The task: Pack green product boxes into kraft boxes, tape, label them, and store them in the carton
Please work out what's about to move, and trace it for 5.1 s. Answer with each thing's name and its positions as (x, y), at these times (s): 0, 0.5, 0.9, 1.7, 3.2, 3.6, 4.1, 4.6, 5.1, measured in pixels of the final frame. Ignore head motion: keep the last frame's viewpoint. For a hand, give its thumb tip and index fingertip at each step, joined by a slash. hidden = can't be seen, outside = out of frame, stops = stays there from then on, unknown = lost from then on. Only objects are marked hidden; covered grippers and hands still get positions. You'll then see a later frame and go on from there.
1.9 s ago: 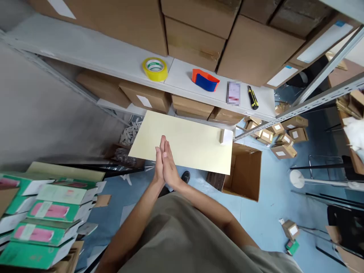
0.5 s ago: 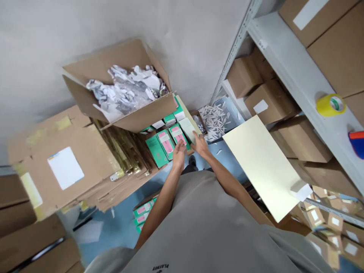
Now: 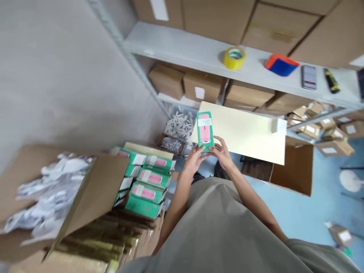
green product box with pink picture: (205, 131) (261, 126) (258, 122) (263, 108) (259, 111) stops
left hand: (206, 147)/(204, 143) (258, 136)/(253, 127) (258, 117)/(249, 110) (271, 84)/(262, 93) (260, 125)/(249, 121) (264, 127)/(249, 122) stops
right hand: (209, 147)/(213, 137) (285, 128)/(289, 119) (273, 130)/(277, 117) (271, 120)/(267, 118) (267, 115)/(266, 112) (260, 117)/(267, 109) (266, 116)/(267, 110) stops

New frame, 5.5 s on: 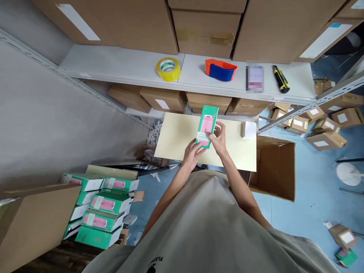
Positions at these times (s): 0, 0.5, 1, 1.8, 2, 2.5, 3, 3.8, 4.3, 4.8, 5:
green product box with pink picture: (207, 127) (203, 128) (202, 130) (200, 132) (199, 132) (197, 135) (194, 139) (192, 137) (175, 130) (170, 124) (171, 123)
left hand: (202, 142)/(199, 139) (206, 145)/(194, 140) (199, 146)/(196, 144) (199, 150)/(194, 146) (200, 152)/(188, 145) (186, 148)/(186, 144) (184, 143)/(186, 141) (186, 125)/(184, 124) (169, 137)/(168, 136) (167, 136)/(164, 136) (154, 148)/(153, 150)
right hand: (206, 131)/(215, 123) (200, 133)/(212, 125) (204, 135)/(211, 128) (200, 137)/(210, 128) (200, 135)/(211, 125) (197, 144)/(207, 122) (196, 153)/(198, 137) (201, 140)/(200, 147) (176, 122)/(180, 118) (170, 123)/(173, 118) (164, 136)/(166, 132)

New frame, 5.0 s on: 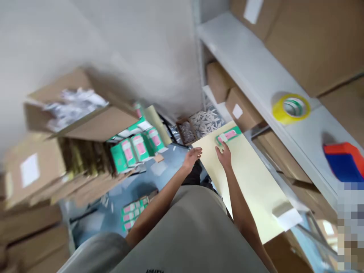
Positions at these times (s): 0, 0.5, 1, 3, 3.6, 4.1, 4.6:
small kraft box with white label: (32, 168) (32, 168) (33, 166) (246, 199) stops
left hand: (202, 150)/(199, 149) (93, 194)/(99, 195) (28, 189)/(43, 191) (233, 173)/(234, 171) (235, 183)/(240, 168) (228, 193)/(246, 174) (227, 191)/(239, 178)
right hand: (216, 146)/(219, 141) (148, 169)/(154, 163) (54, 174)/(73, 173) (254, 220)/(252, 210) (255, 211)/(266, 207) (247, 226)/(266, 211) (237, 224)/(253, 210)

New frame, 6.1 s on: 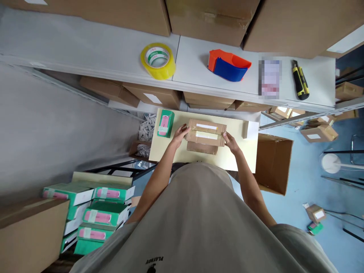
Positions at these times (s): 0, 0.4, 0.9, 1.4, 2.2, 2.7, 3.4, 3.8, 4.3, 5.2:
small kraft box with white label: (205, 136) (204, 141) (203, 142) (210, 149) stops
yellow tape roll: (158, 61) (158, 61) (158, 61) (156, 62) (154, 59) (157, 61) (192, 147) (202, 167) (207, 180) (194, 184)
orange and blue tape dispenser: (229, 66) (229, 66) (229, 66) (226, 67) (226, 103) (210, 128) (217, 141) (215, 166) stops
left hand: (191, 129)/(187, 124) (190, 135)/(188, 133) (193, 126)/(194, 120) (172, 74)/(167, 64) (211, 118)/(214, 112) (175, 67)/(165, 64) (188, 150)/(190, 145) (182, 167)/(189, 144) (189, 166)/(189, 147) (191, 156)/(196, 142)
right hand: (222, 133)/(218, 131) (220, 138)/(218, 138) (222, 120)/(223, 111) (226, 75)/(230, 66) (223, 114)/(225, 108) (213, 134)/(212, 128) (217, 140)/(219, 135) (207, 159)/(209, 135) (205, 182)/(208, 156) (201, 171)/(195, 158)

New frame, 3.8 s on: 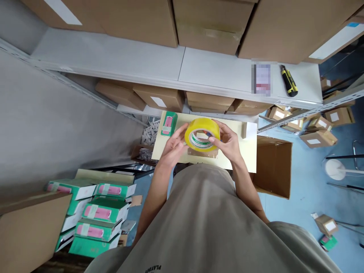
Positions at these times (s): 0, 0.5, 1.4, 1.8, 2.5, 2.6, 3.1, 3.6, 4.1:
yellow tape roll: (202, 135) (206, 147) (196, 156) (196, 158) (202, 155) (203, 155) (207, 149) (212, 140) (216, 133)
left hand: (185, 144)/(191, 129) (191, 147)/(191, 133) (193, 138)/(198, 130) (197, 143)/(199, 133) (201, 141)/(205, 130) (202, 141)/(205, 131) (204, 135)/(207, 127) (209, 131)/(212, 123) (211, 128)/(215, 121)
right hand: (208, 139)/(209, 122) (206, 159)/(208, 138) (202, 150)/(197, 144) (199, 150)/(193, 147) (204, 149)/(197, 148) (204, 149)/(198, 149) (206, 146)/(204, 148) (209, 138)/(204, 142) (213, 134)/(210, 138)

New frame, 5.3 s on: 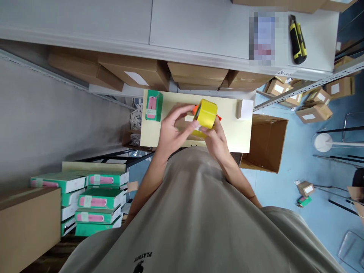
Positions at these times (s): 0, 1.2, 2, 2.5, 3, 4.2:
yellow tape roll: (205, 117) (204, 118) (209, 109) (208, 113) (210, 113) (207, 120)
left hand: (200, 121)/(197, 106) (194, 122)/(187, 118) (184, 118)/(188, 120) (185, 120)/(188, 121) (191, 119)/(188, 119) (187, 121)/(186, 123)

